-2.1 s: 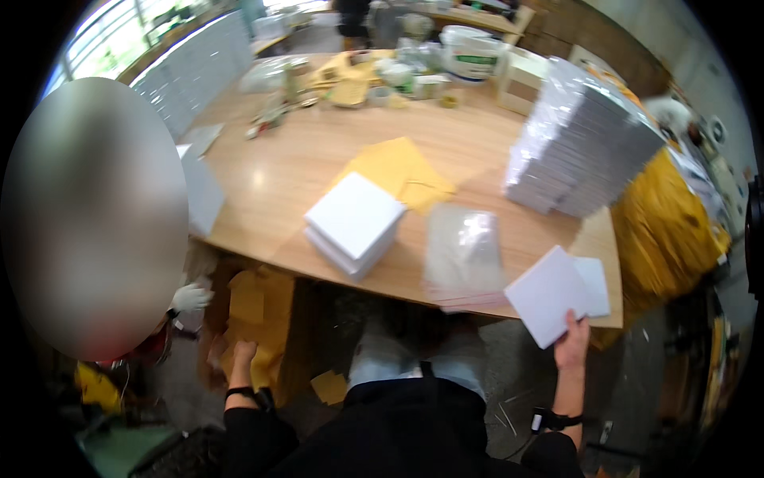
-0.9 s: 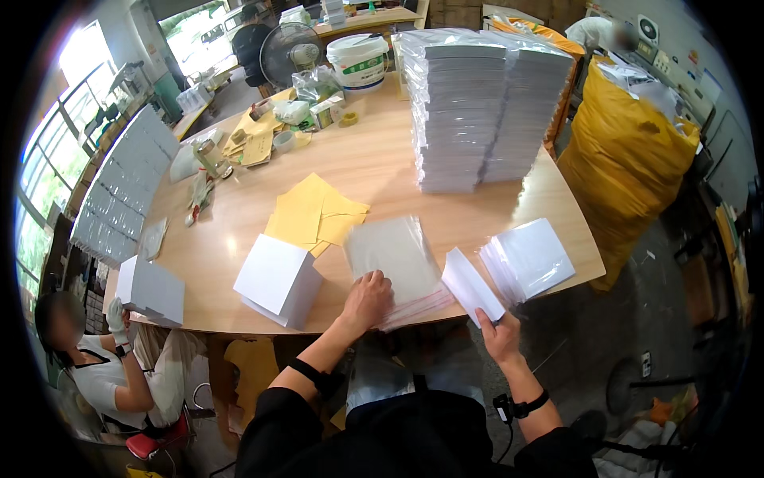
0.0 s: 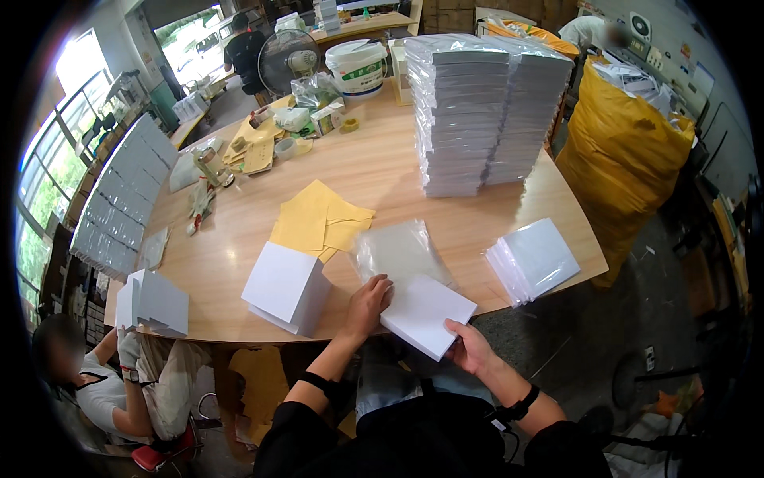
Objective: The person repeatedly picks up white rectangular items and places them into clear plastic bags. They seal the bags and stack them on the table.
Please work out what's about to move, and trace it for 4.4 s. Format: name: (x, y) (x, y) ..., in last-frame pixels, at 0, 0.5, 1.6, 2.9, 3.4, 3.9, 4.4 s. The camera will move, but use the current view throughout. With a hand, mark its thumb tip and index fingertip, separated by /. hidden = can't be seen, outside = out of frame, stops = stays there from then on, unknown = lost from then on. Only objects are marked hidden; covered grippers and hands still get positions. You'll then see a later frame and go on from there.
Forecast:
stack of white cards: (427, 315) (424, 315) (428, 301) (413, 308) (416, 319) (414, 327) (415, 303)
clear plastic bag: (401, 263) (400, 264) (395, 265) (385, 277) (398, 268) (398, 269) (388, 269)
left hand: (390, 295)/(389, 282) (371, 291)/(360, 276) (392, 317)/(400, 307) (388, 298)/(396, 296) (394, 301)/(404, 300) (391, 302)/(403, 303) (380, 291)/(393, 287)
right hand: (448, 321)/(440, 316) (444, 320)/(435, 317) (443, 319)/(441, 307) (427, 333)/(422, 323) (437, 278)/(432, 290) (436, 301)/(430, 298) (434, 324)/(427, 324)

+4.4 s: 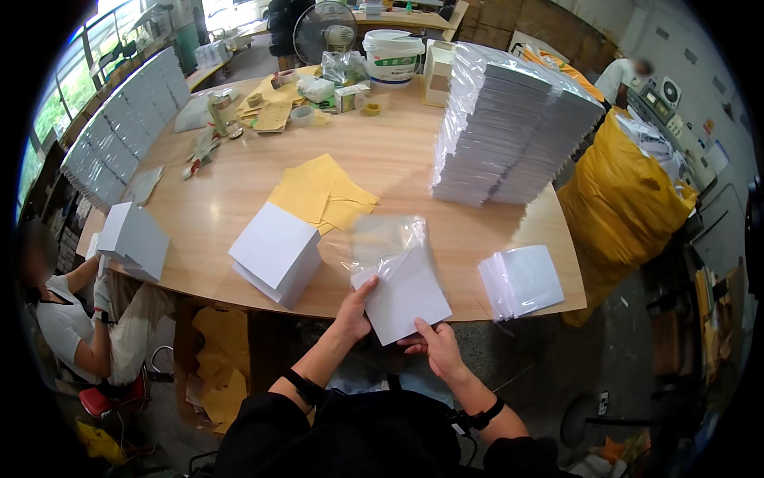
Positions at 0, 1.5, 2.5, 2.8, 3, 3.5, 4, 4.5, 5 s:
stack of white cards: (402, 296) (393, 284) (403, 289) (390, 314) (386, 310) (385, 301) (388, 296) stops
clear plastic bag: (383, 258) (385, 268) (401, 284) (389, 316) (386, 316) (385, 305) stops
left hand: (372, 277)/(383, 277) (380, 292)/(387, 288) (391, 322)/(396, 311) (367, 338)/(366, 330) (363, 343)/(354, 324) (358, 331)/(341, 322) (362, 334)/(349, 329) (354, 332)/(345, 327) (346, 327)/(341, 342)
right hand: (418, 322)/(409, 320) (410, 309)/(402, 307) (416, 320)/(406, 316) (419, 348)/(406, 353) (434, 340)/(439, 341) (406, 342)/(423, 340) (415, 334)/(430, 334) (406, 335)/(416, 335) (410, 331)/(402, 340)

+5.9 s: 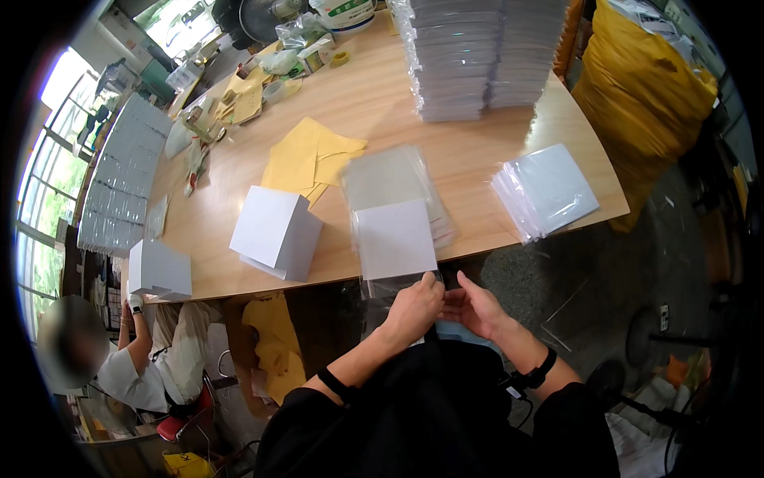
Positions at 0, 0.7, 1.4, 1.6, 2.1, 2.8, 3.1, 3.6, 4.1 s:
stack of white cards: (396, 240) (391, 240) (380, 242) (381, 252) (391, 261) (389, 259) (433, 246) (557, 183) (560, 184)
clear plastic bag: (398, 256) (393, 250) (383, 251) (382, 254) (391, 261) (389, 259) (433, 246) (557, 183) (560, 184)
left hand: (441, 304)/(436, 297) (303, 327)/(302, 325) (374, 298)/(370, 291) (372, 300)/(365, 298) (361, 284)/(372, 287) (363, 276)/(368, 279) (401, 280)/(401, 295) (547, 209)/(523, 234) (284, 312)/(274, 307)
right hand: (462, 273)/(440, 297) (439, 254)/(433, 264) (446, 286)/(445, 281) (444, 282)/(448, 279) (444, 267)/(441, 276) (425, 264)/(420, 284) (474, 255)/(485, 266) (593, 186)/(586, 187) (611, 222)/(601, 223)

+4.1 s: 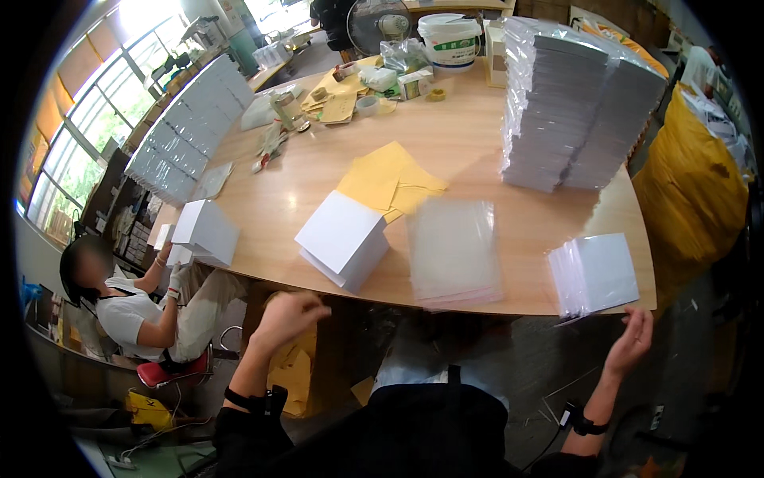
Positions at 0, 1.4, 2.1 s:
stack of white cards: (338, 231) (338, 223) (389, 268)
left hand: (329, 316)/(319, 308) (329, 255)/(318, 229) (326, 258)/(358, 263)
right hand: (638, 313)/(629, 312) (357, 246)/(357, 251) (423, 277)/(407, 264)

